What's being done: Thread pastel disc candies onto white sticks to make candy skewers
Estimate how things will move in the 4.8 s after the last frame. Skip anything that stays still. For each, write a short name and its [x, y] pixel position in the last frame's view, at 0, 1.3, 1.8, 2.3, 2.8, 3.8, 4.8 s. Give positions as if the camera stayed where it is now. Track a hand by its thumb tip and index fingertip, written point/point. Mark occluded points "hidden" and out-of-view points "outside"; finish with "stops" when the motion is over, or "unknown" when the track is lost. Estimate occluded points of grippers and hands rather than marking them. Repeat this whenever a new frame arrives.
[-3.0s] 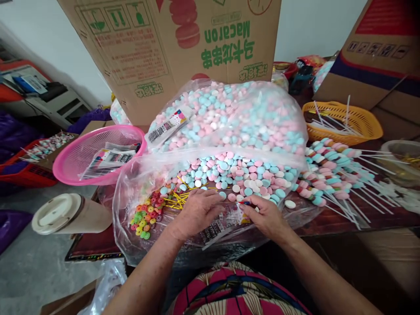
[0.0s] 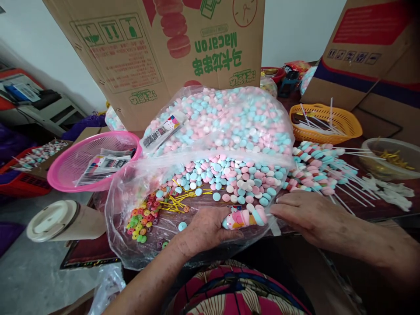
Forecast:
printed clear candy wrapper: [230, 222] [207, 231] [186, 265] [153, 243] [158, 250] [181, 244] [177, 254]
pastel candy skewer: [245, 218] [207, 233] [183, 270] [153, 243] [158, 250] [181, 244] [177, 254]
gold twist tie: hidden hidden hidden hidden hidden [189, 221] [184, 231]
left hand: [244, 237]/[239, 223] [215, 233]/[219, 234] [209, 244]/[199, 257] [158, 239]/[166, 238] [159, 228]/[165, 232] [184, 221]/[191, 227] [182, 231]/[188, 229]
right hand: [284, 212]/[276, 218] [222, 215]/[213, 208] [206, 237]/[196, 235] [183, 197]/[185, 206] [184, 188]/[184, 192] [189, 220]/[192, 229] [185, 230]/[187, 238]

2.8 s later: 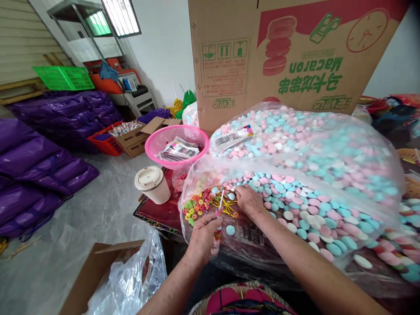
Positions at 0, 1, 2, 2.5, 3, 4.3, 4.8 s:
printed clear candy wrapper: [216, 234] [244, 241] [245, 248] [254, 229] [261, 213] hidden hidden
pastel candy skewer: [216, 234] [244, 241] [245, 248] [254, 229] [261, 213] hidden hidden
printed clear candy wrapper: hidden hidden hidden hidden hidden [289, 229] [344, 237]
left hand: [223, 216]/[222, 222] [253, 221]/[253, 229] [257, 230]/[252, 230] [257, 217]/[238, 204] [257, 211]/[264, 215] [291, 229]/[291, 229] unknown
right hand: [238, 190]/[236, 193] [254, 222]/[255, 232] [255, 229]/[255, 238] [269, 216]/[265, 226] [268, 225]/[271, 235] [305, 236]/[303, 238] [344, 240]/[355, 255]

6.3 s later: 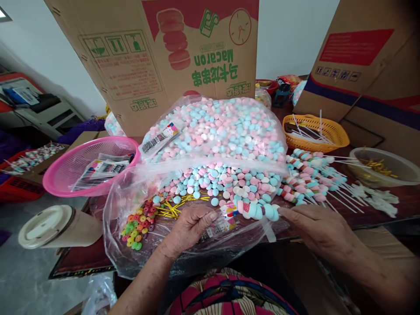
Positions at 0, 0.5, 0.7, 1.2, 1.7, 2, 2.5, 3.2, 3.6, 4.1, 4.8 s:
printed clear candy wrapper: [225, 212] [223, 215] [221, 211] [231, 226] [233, 234] [228, 228] [220, 231] [201, 245] [177, 271] [176, 261] [145, 255]
pastel candy skewer: [257, 211] [262, 204] [257, 216] [249, 226] [241, 235] [235, 229] [220, 232] [198, 247] [174, 278] [174, 269] [145, 255]
right hand: [296, 217]/[276, 213] [297, 218]/[286, 209] [295, 226]/[279, 220] unknown

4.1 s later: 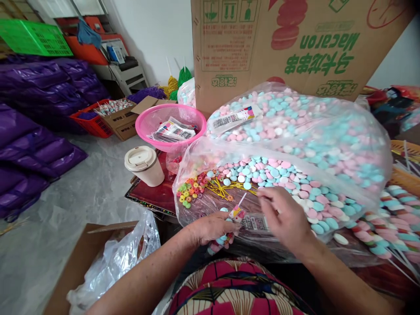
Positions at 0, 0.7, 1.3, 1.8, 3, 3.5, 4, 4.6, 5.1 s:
printed clear candy wrapper: [226, 229] [204, 211] [224, 215] [238, 219] [266, 183] [315, 211] hidden hidden hidden
pastel candy skewer: [224, 234] [204, 211] [223, 218] [236, 220] [266, 183] [315, 211] hidden hidden hidden
printed clear candy wrapper: hidden hidden hidden hidden hidden hidden [269, 211] [282, 205] [298, 211]
left hand: [245, 229]/[237, 234] [211, 208]/[214, 218] [234, 201]/[236, 207] [249, 202]/[246, 218] [266, 201]/[267, 218] [284, 242]/[277, 242] [272, 215]/[264, 212] [276, 204]/[274, 200] [296, 213]/[286, 207]
right hand: [255, 206]/[247, 202] [224, 189]/[225, 198] [246, 202]/[247, 210] [247, 204]/[246, 206] [261, 205]/[266, 219] [306, 227]/[301, 224] outside/[414, 313] [292, 205]/[289, 213] [307, 208]/[309, 218]

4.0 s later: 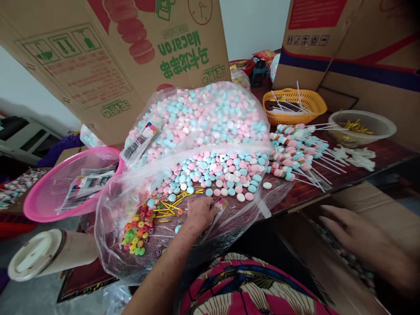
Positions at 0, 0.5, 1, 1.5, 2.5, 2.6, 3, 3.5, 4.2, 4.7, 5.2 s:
printed clear candy wrapper: [217, 206] [215, 198] [223, 198] [238, 196] [221, 193] [219, 196] [217, 195] [216, 195] [222, 210] [226, 219] [216, 223]
pastel candy skewer: hidden hidden hidden hidden hidden hidden hidden [289, 130] [254, 196] [236, 214] [232, 219]
left hand: [219, 208]/[214, 208] [211, 201]/[209, 197] [223, 200]/[218, 199] [233, 197]/[230, 211] [211, 205]/[221, 199] [209, 206]/[220, 200] [206, 207]/[216, 198] [207, 208]/[217, 200] [209, 213]/[221, 208] [242, 232]/[235, 221] [227, 237]/[228, 227]
right hand: [320, 218]/[319, 215] [219, 194]/[222, 201] [225, 193]/[231, 200] [241, 182]/[247, 192] [307, 149]/[305, 154] unknown

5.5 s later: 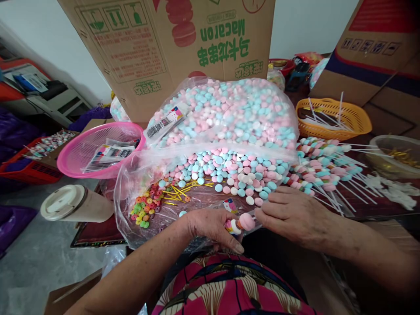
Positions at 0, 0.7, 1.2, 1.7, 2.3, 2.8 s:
printed clear candy wrapper: [230, 227] [223, 216] [225, 215] [228, 216] [230, 212] [233, 211]
pastel candy skewer: [240, 224] [242, 214] stops
left hand: [245, 256]/[236, 243] [230, 236]/[229, 230] [233, 238]/[235, 224] [238, 232]/[236, 220] [239, 221]/[227, 210] [249, 238]/[244, 202]
right hand: [263, 218]/[259, 220] [275, 210]/[266, 214] [273, 210]/[263, 211] [271, 215]/[266, 222] [273, 219]/[266, 226] [255, 214]/[259, 221]

